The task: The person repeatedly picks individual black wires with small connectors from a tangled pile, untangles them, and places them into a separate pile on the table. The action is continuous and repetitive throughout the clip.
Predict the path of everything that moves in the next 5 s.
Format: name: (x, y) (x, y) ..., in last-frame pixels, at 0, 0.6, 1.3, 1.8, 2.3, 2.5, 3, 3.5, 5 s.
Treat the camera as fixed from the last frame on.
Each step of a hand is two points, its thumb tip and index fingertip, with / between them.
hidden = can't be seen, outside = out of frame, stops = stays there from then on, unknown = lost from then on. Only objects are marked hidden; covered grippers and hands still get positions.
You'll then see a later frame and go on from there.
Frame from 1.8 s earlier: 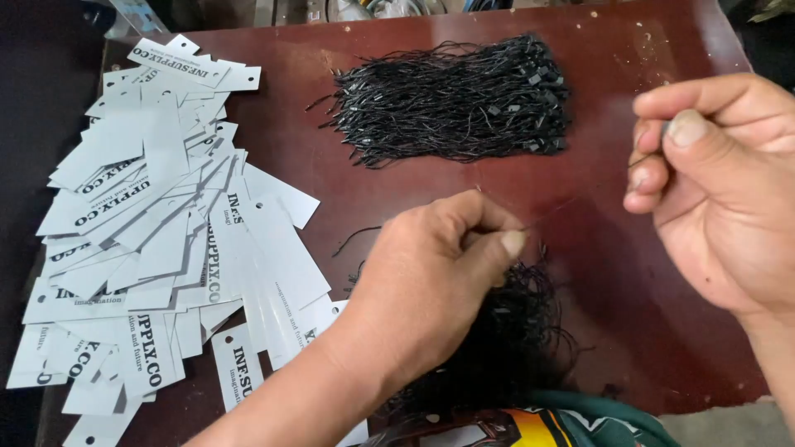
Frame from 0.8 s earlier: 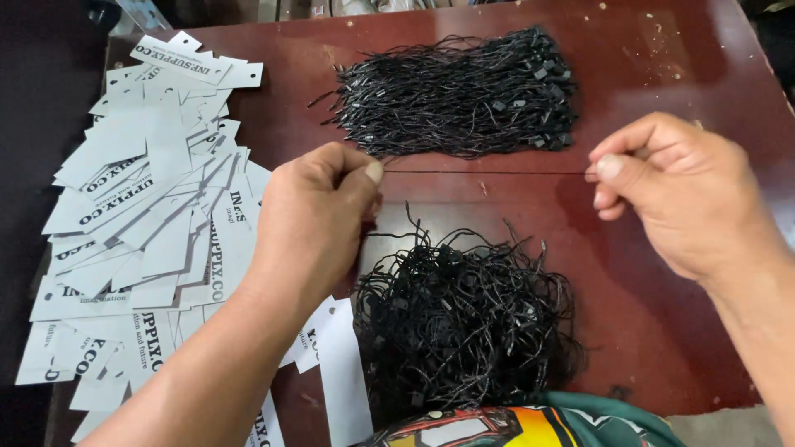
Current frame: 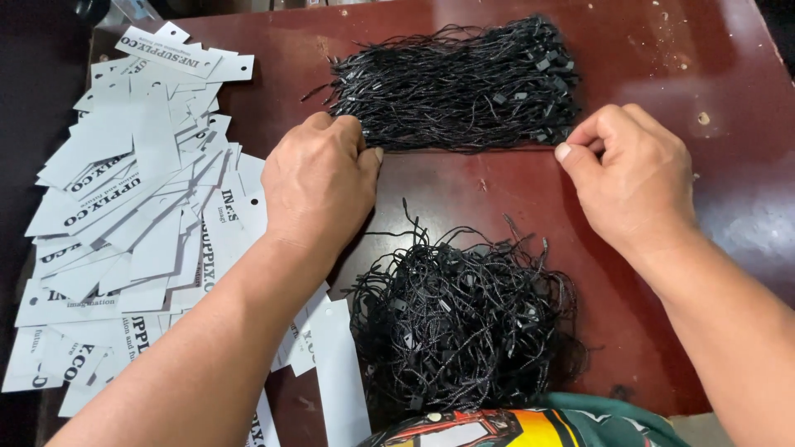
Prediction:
black string with small connector: hidden hidden (537, 258) (550, 278) (568, 260) (576, 252) (644, 262) (509, 277) (596, 224)
left hand: (373, 152)/(347, 167) (373, 179)/(375, 164) (562, 294)/(553, 243) (547, 276)/(543, 281) (561, 260)/(530, 292) (581, 265)/(563, 287) (507, 309)/(500, 308) (463, 255)/(463, 268) (589, 198)/(577, 210)
right hand: (571, 148)/(577, 154) (524, 212)/(512, 206) (548, 264)/(556, 256) (556, 276)/(524, 248) (583, 296)/(542, 219) (591, 274)/(575, 268) outside/(791, 183) (556, 277)/(552, 279) (609, 214)/(581, 162)

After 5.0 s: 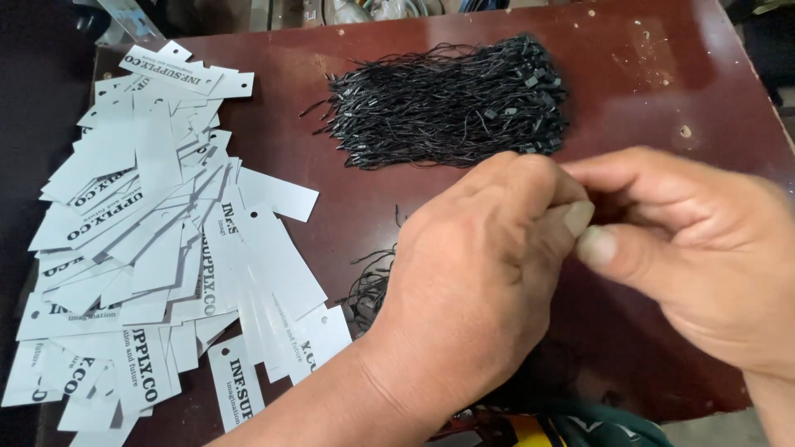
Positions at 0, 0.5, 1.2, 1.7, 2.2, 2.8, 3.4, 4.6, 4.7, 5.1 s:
black string with small connector: (579, 236) (544, 245) (511, 255) (480, 279) (527, 266) (521, 203) (462, 177) (450, 173) hidden hidden
black string with small connector: hidden hidden hidden hidden hidden hidden hidden (486, 240) (502, 224) (566, 158)
left hand: (570, 212)/(560, 223) (478, 282)/(480, 269) (441, 311)/(477, 303) (451, 303)/(480, 300) (536, 333)/(501, 238) (393, 230)/(395, 261) (363, 190)/(352, 200) (504, 261)/(490, 215) (500, 256)/(497, 246) (455, 201)/(451, 236)
right hand: (591, 226)/(565, 176) (618, 212)/(599, 212) (550, 232)/(531, 226) (486, 280)/(468, 270) (552, 273)/(564, 275) (652, 171)/(659, 173) (560, 160)/(565, 167) (505, 222)/(503, 219) (527, 207)/(527, 196) (699, 109)/(722, 91)

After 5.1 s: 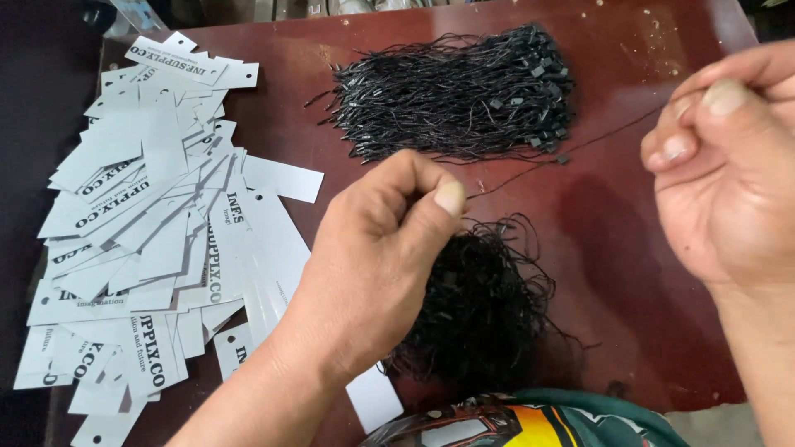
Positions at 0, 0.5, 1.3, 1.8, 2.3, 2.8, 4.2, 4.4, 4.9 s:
black string with small connector: (565, 151) (621, 181) (458, 177) (457, 161) (528, 171) (461, 170) (450, 169) (450, 169) hidden
black string with small connector: hidden hidden hidden hidden hidden hidden (477, 237) (510, 220) (573, 210)
left hand: (455, 194)/(451, 228) (571, 276)/(557, 285) (347, 202)/(354, 207) (358, 162)/(342, 177) (516, 201)/(520, 183) (354, 176)/(355, 186) (468, 231)/(468, 221) (479, 264)/(473, 252) (463, 256)/(463, 250)
right hand: (699, 101)/(721, 83) (714, 149)/(736, 99) (559, 163)/(547, 157) (559, 152)/(559, 159) (546, 142)/(559, 142) (566, 163)/(565, 167) (476, 216)/(480, 213) (540, 182)/(533, 173) (627, 143)/(628, 154)

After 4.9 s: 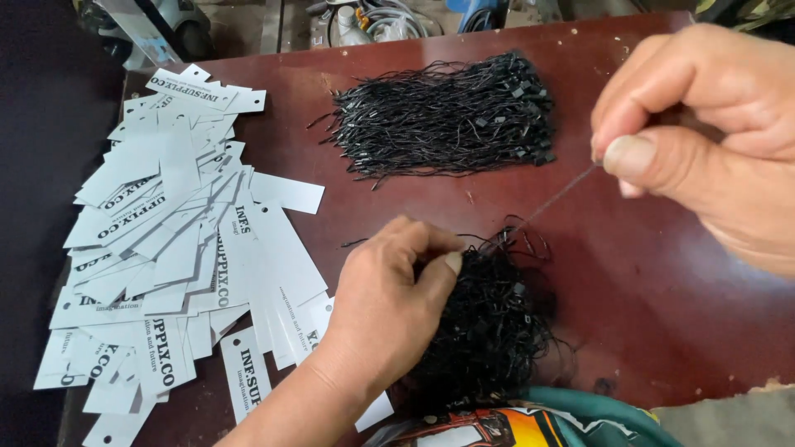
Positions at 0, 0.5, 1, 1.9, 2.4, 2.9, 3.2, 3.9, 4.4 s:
black string with small connector: (547, 204) (510, 185) (561, 190) (450, 181) (447, 171) (448, 172) hidden hidden hidden
black string with small connector: hidden hidden hidden hidden hidden hidden (522, 289) (518, 257) (549, 231)
left hand: (454, 252)/(455, 247) (426, 239)/(430, 263) (534, 293)/(533, 284) (353, 197)/(345, 205) (351, 175)/(341, 178) (353, 178)/(351, 178) (503, 287)/(485, 243) (549, 276)/(531, 254) (557, 252)/(547, 221)
right hand: (585, 144)/(590, 154) (597, 120)/(602, 113) (615, 94)/(613, 84) (547, 170)/(546, 172) (546, 157)/(548, 162) (529, 282)/(518, 278) (530, 287)/(528, 289) (529, 245)/(546, 254) (553, 196)/(567, 174)

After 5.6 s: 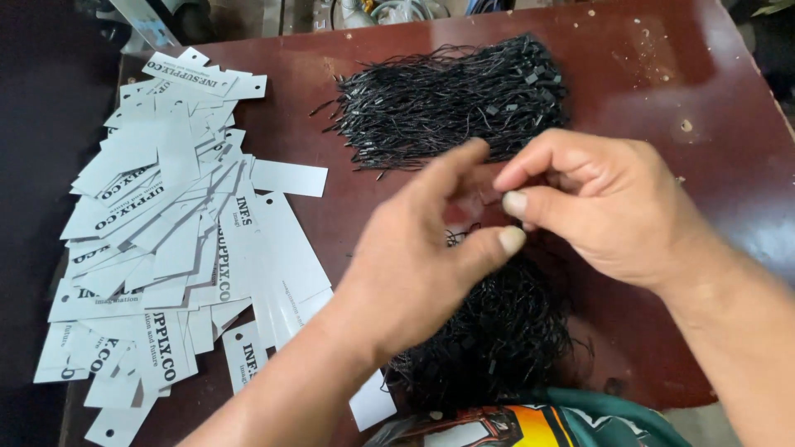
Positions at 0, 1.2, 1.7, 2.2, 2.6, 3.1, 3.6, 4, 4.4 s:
black string with small connector: (487, 211) (454, 162) (455, 158) (453, 159) (455, 158) (468, 162) stops
black string with small connector: hidden hidden hidden hidden hidden (473, 256) (503, 253) (511, 265) (526, 251)
left hand: (500, 226)/(465, 147) (354, 171)/(343, 179) (352, 170)/(342, 180) (353, 172)/(339, 179) (350, 168)/(339, 175) (413, 226)/(426, 210) (433, 237)/(445, 229) (488, 258)/(489, 230) (533, 271)/(518, 229)
right hand: (514, 198)/(506, 183) (554, 154)/(553, 156) (556, 150)/(559, 156) (556, 150)/(560, 152) (563, 145)/(568, 143) (490, 257)/(466, 253) (521, 248)/(513, 246) (520, 265)/(545, 265) (523, 218)/(515, 219)

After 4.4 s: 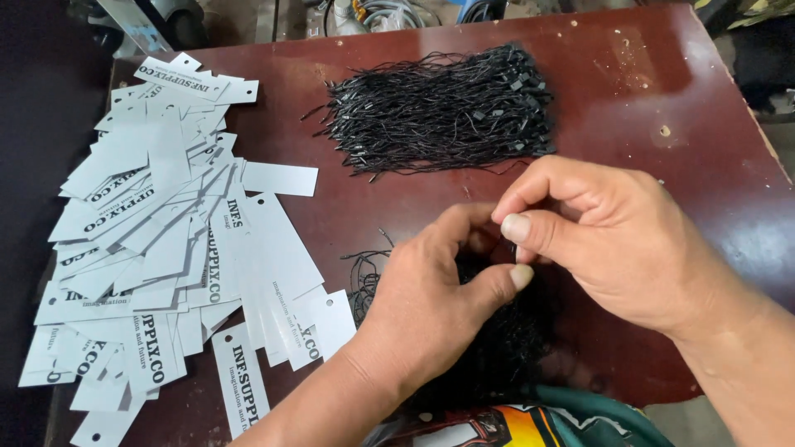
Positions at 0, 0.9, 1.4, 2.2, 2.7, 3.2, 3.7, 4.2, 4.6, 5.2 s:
black string with small connector: (512, 251) (514, 244) (515, 239) (459, 197) (452, 167) (451, 166) (461, 167) stops
left hand: (518, 270)/(505, 229) (482, 284)/(495, 255) (518, 207)/(500, 159) (372, 207)/(369, 215) (364, 171)/(350, 176) (359, 169)/(347, 177) (356, 167)/(346, 177) (356, 168)/(348, 178) (380, 193)/(383, 183) (421, 255)/(430, 245)

